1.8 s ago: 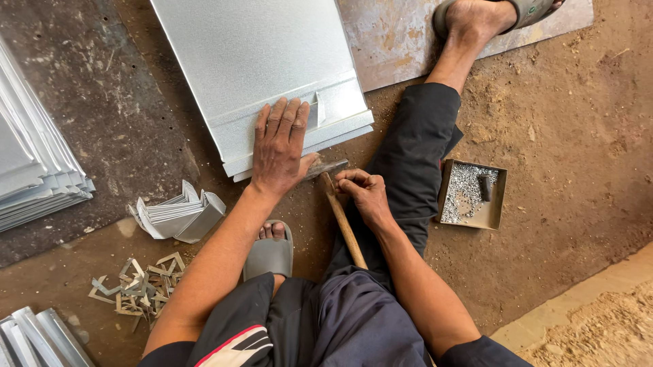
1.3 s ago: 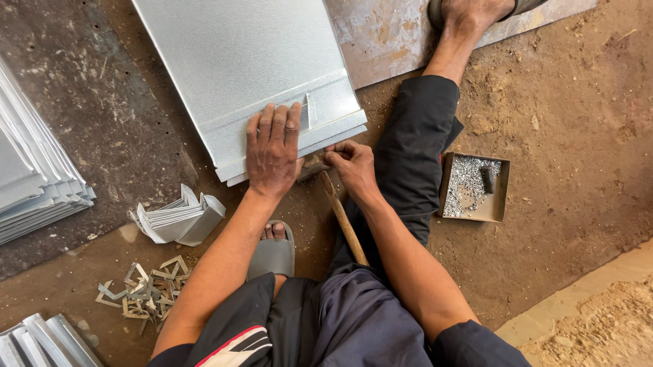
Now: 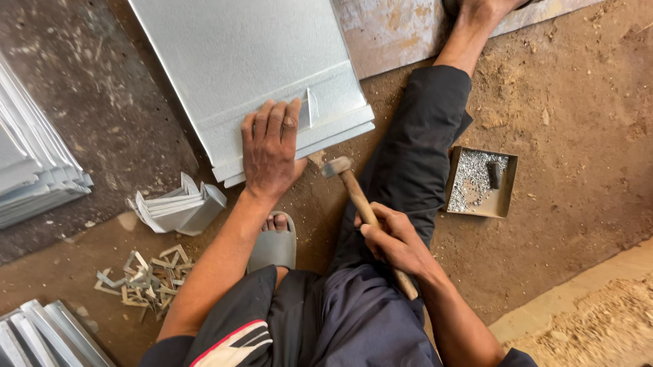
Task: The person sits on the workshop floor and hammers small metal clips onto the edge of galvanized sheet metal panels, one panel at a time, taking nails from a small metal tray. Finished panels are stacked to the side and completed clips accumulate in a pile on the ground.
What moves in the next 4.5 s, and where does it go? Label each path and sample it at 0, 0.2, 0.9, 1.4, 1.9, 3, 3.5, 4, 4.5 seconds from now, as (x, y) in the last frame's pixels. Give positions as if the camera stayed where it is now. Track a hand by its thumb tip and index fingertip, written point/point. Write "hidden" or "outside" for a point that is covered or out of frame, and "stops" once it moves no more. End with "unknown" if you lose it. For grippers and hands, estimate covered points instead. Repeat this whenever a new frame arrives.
wooden-handled hammer: (356, 196) (359, 162) (364, 161) (338, 139) (351, 145) (339, 133) (404, 181) (348, 145) (334, 144)
left hand: (301, 151)/(295, 102) (292, 140)/(296, 99) (322, 145)/(296, 101) stops
right hand: (362, 226)/(359, 226) (369, 194)/(366, 216) (362, 181)/(360, 190) (349, 179)/(355, 194) (369, 178)/(362, 204) (346, 179)/(350, 192) (371, 193)/(362, 202) (358, 176)/(354, 199) (349, 171)/(356, 191)

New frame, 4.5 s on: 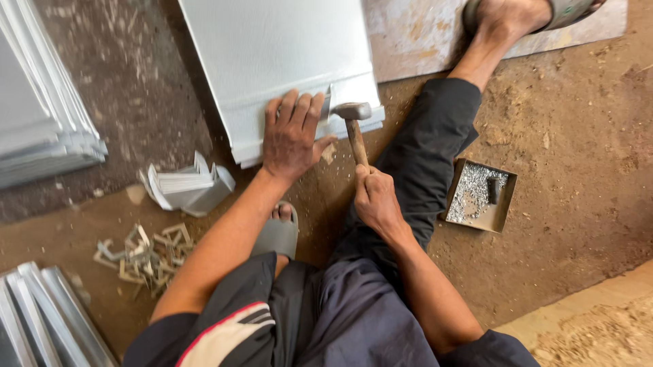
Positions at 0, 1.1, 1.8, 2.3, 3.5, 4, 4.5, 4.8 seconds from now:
wooden-handled hammer: (355, 138) (389, 126) (352, 185) (361, 205) (361, 205) (361, 205) (380, 183) (371, 135)
left hand: (335, 142)/(320, 94) (326, 144)/(313, 94) (322, 145)/(308, 99) (320, 148)/(314, 104) (312, 140)/(320, 85) (317, 144)/(323, 87) (322, 148)/(321, 100) (335, 154)/(320, 101)
right hand: (362, 168)/(366, 188) (390, 139)/(376, 169) (338, 202)/(351, 213) (459, 203)/(465, 199) (339, 152)/(339, 149) (346, 167)/(356, 158) (367, 219)/(379, 217) (372, 168)/(370, 189)

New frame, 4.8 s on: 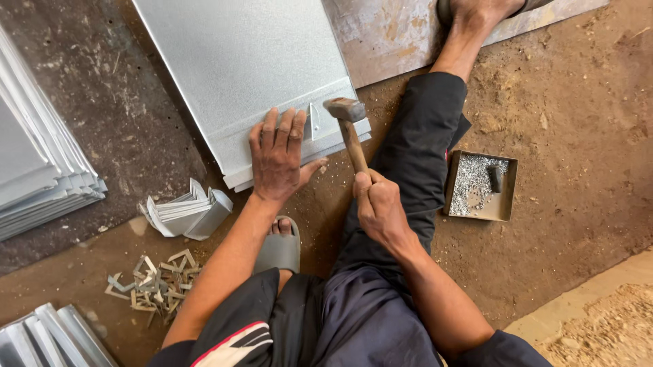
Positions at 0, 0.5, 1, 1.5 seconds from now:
wooden-handled hammer: (352, 141) (355, 142) (346, 128) (380, 157)

